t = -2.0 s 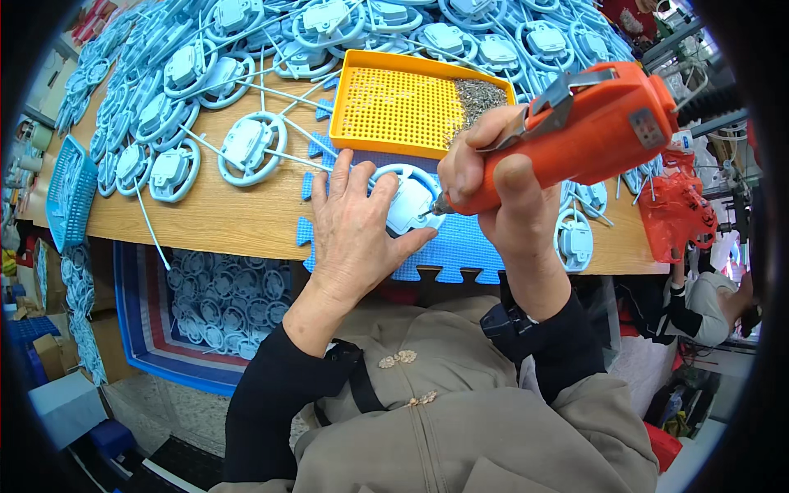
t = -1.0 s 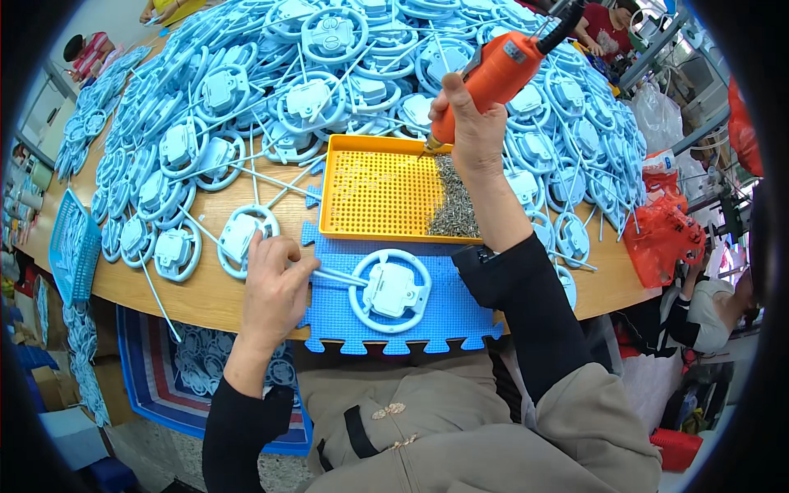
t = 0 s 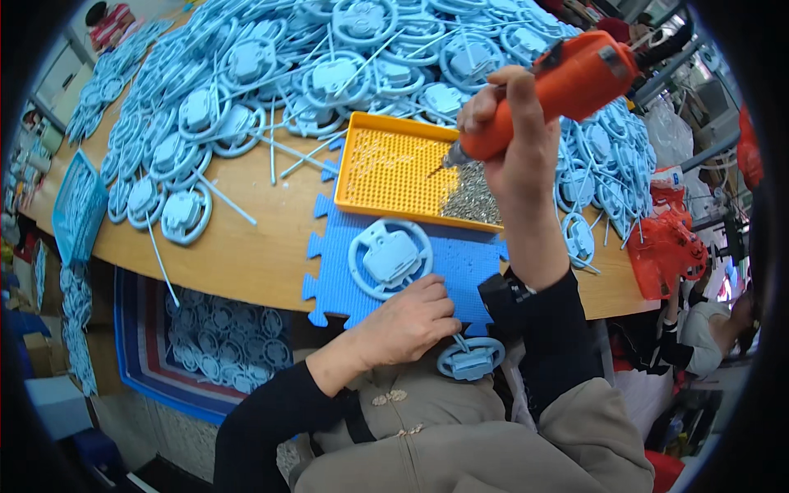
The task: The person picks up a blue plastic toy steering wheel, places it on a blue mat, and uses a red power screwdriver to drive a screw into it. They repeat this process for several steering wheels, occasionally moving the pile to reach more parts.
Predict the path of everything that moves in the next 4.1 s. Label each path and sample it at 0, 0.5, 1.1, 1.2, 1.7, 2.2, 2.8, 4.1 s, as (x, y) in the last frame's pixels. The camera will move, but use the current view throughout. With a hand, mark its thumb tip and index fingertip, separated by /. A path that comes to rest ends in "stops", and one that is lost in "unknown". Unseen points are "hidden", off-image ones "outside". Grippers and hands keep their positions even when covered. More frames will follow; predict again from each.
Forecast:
red power screwdriver: (549, 92) (459, 159) (491, 169) (555, 187) (513, 196) (515, 194) (522, 189) (511, 195)
blue toy steering wheel: (471, 359) (463, 371) (458, 374) (433, 393) hidden hidden hidden hidden
blue toy steering wheel: (391, 259) (386, 264) (355, 304) (292, 347) hidden hidden hidden hidden
left hand: (442, 333)/(454, 326) (442, 336)/(439, 334) (413, 367)/(416, 357) (368, 397)/(373, 386) (242, 373)/(214, 359) (295, 380)/(286, 353) (283, 360)/(278, 345) (282, 357)/(280, 356)
right hand: (524, 77)/(495, 81) (378, 195)/(387, 179) (442, 181)/(437, 168) (527, 196)/(497, 175) (491, 199)/(474, 183) (519, 220)/(474, 169) (523, 222)/(471, 178) (511, 221)/(470, 185)

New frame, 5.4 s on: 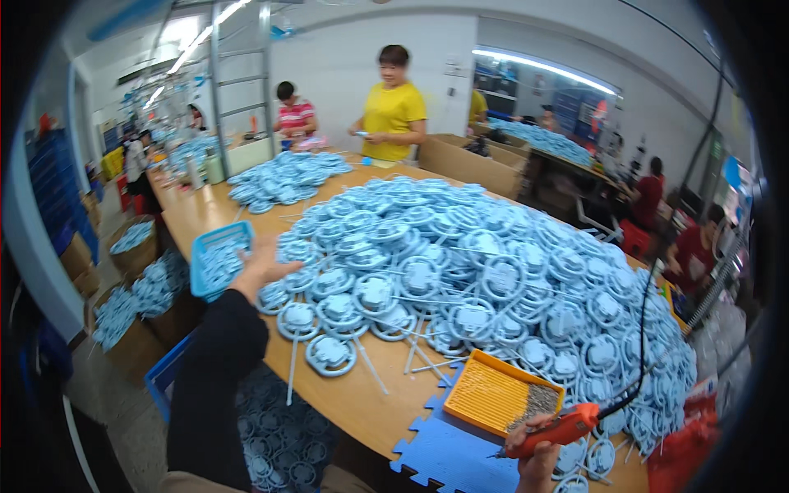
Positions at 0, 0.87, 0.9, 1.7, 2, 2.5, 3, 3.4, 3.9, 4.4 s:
red power screwdriver: (555, 430) (575, 394) (585, 393) (559, 416) (552, 426) (564, 431) (568, 428) (567, 428) (586, 407) (589, 423)
blue toy steering wheel: (338, 311) (338, 311) (338, 311) (338, 311) (402, 396) (424, 433) (418, 433) stops
left hand: (302, 268)/(278, 235) (315, 281)/(310, 258) (317, 279)/(312, 257) (358, 283)/(347, 263) (412, 409)/(413, 380) (447, 441)/(437, 404) outside/(101, 446) unknown
right hand: (546, 447)/(535, 422) (557, 426)/(533, 406) (563, 423)/(537, 407) (570, 440)/(548, 411) (571, 443)/(547, 414) (560, 445)/(542, 421) (555, 441)/(549, 412) (546, 443)/(557, 410) (560, 424)/(575, 395) unknown

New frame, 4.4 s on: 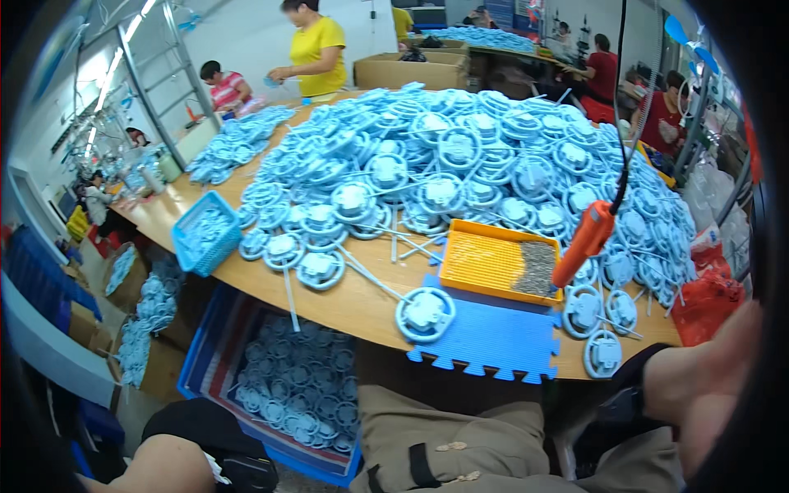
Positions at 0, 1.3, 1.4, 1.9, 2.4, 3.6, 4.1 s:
red power screwdriver: (584, 243) (584, 243) (584, 243) (584, 243) (584, 243) (599, 252) (556, 229)

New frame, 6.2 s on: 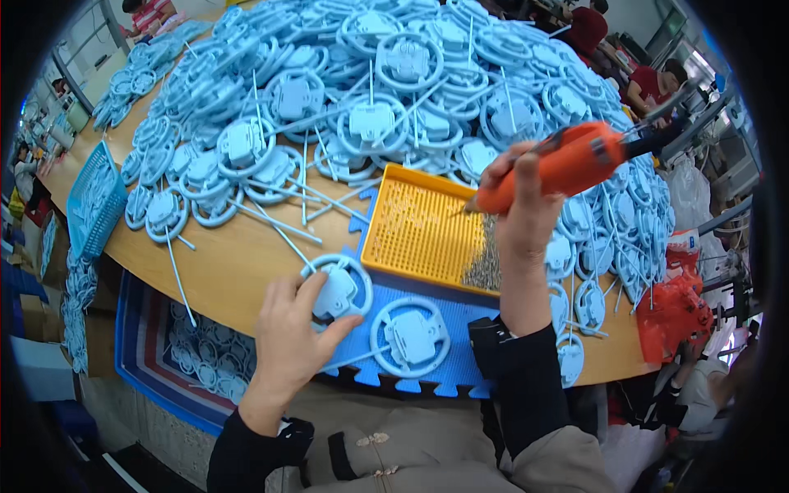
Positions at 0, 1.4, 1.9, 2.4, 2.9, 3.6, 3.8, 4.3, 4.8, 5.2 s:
red power screwdriver: (551, 169) (577, 303) (516, 170) (512, 167) (552, 295) (515, 271) (494, 261) (526, 248) (511, 169) (496, 149)
blue toy steering wheel: (409, 336) (377, 365) hidden hidden hidden hidden hidden hidden hidden hidden
blue toy steering wheel: (334, 290) (347, 298) (345, 302) (386, 319) (388, 335) (387, 321) (386, 317) hidden hidden hidden
blue toy steering wheel: (165, 213) (165, 213) (165, 213) (165, 213) (165, 213) (165, 213) (165, 213) (165, 213) (195, 209) (272, 282)
left hand: (349, 319)/(322, 277) (385, 395)/(357, 348) (338, 339)/(341, 272) (398, 346)/(378, 296) (410, 303)/(401, 297) (405, 341)/(392, 296) (405, 337)/(393, 292) (227, 318)/(194, 270) (208, 211)/(193, 189) (276, 296)/(253, 242)
right hand: (526, 150)/(521, 147) (605, 307)/(548, 247) (493, 165)/(482, 158) (484, 163)/(476, 159) (592, 296)/(520, 231) (436, 318)/(440, 269) (421, 323)/(422, 270) (531, 252)/(490, 212) (500, 175)/(492, 164) (469, 148)/(464, 144)

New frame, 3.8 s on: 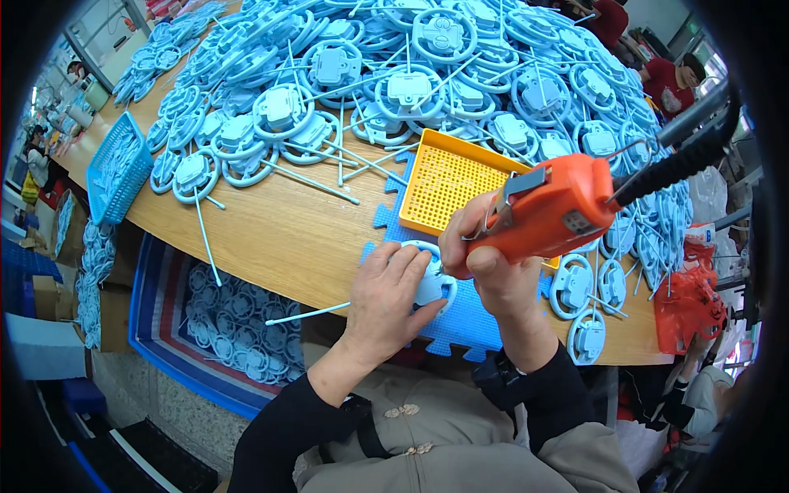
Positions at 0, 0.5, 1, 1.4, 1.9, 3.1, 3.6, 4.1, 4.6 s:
red power screwdriver: (536, 213) (573, 181) (558, 145) (535, 122) (533, 123) (513, 203) (567, 174) (570, 165) (582, 156)
blue toy steering wheel: (195, 175) (195, 175) (225, 175) (309, 238) (415, 284) (417, 278) hidden hidden hidden
blue toy steering wheel: (282, 110) (282, 110) (282, 110) (282, 110) (282, 110) (282, 110) (282, 110) (258, 90) (326, 108)
left hand: (438, 302)/(430, 254) (256, 279)/(224, 229) (238, 177)/(223, 155) (311, 255)/(291, 199) (424, 321)/(410, 259) (426, 297)/(402, 248) (291, 191)/(279, 132) (244, 121)/(246, 79) (336, 278)/(370, 260)
right hand: (476, 261)/(468, 221) (573, 200)/(530, 171) (537, 141)/(527, 133) (508, 114)/(501, 113) (505, 115)/(498, 119) (470, 221)/(471, 209) (557, 190)/(518, 171) (563, 181)/(526, 154) (557, 158)/(541, 142)

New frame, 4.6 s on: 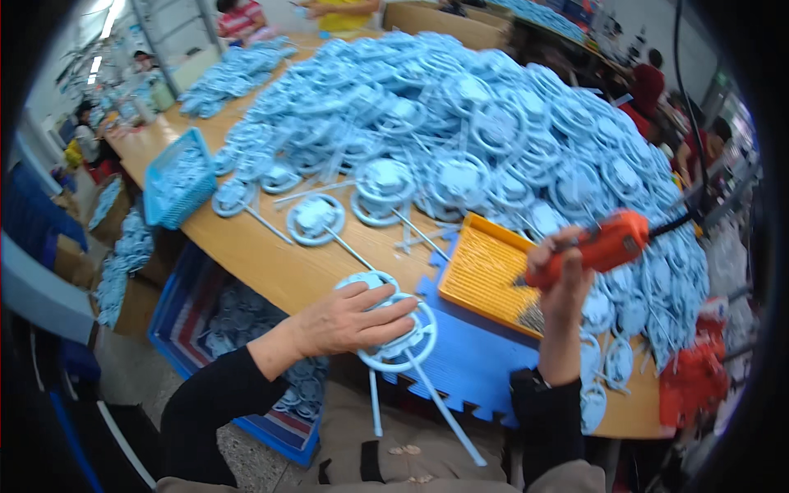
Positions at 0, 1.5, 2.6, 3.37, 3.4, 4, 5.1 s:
red power screwdriver: (589, 250) (588, 262) (595, 265) (561, 231) (560, 232) (545, 292) (585, 253)
blue toy steering wheel: (399, 335) (444, 336) (368, 347) hidden hidden hidden hidden
blue toy steering wheel: (367, 299) (386, 298) (386, 298) (389, 305) (395, 311) (445, 339) hidden
left hand: (376, 328)/(408, 318) (443, 350)/(438, 311) (370, 371)/(345, 330) (392, 325)/(383, 279) (394, 329)/(387, 282) (451, 359)/(451, 313) (337, 329)/(329, 277)
right hand: (568, 252)/(560, 236) (578, 264)/(557, 241) (587, 267)/(558, 245) (538, 222)/(537, 218) (538, 222)/(537, 217) (516, 309)/(502, 280) (570, 257)/(560, 240)

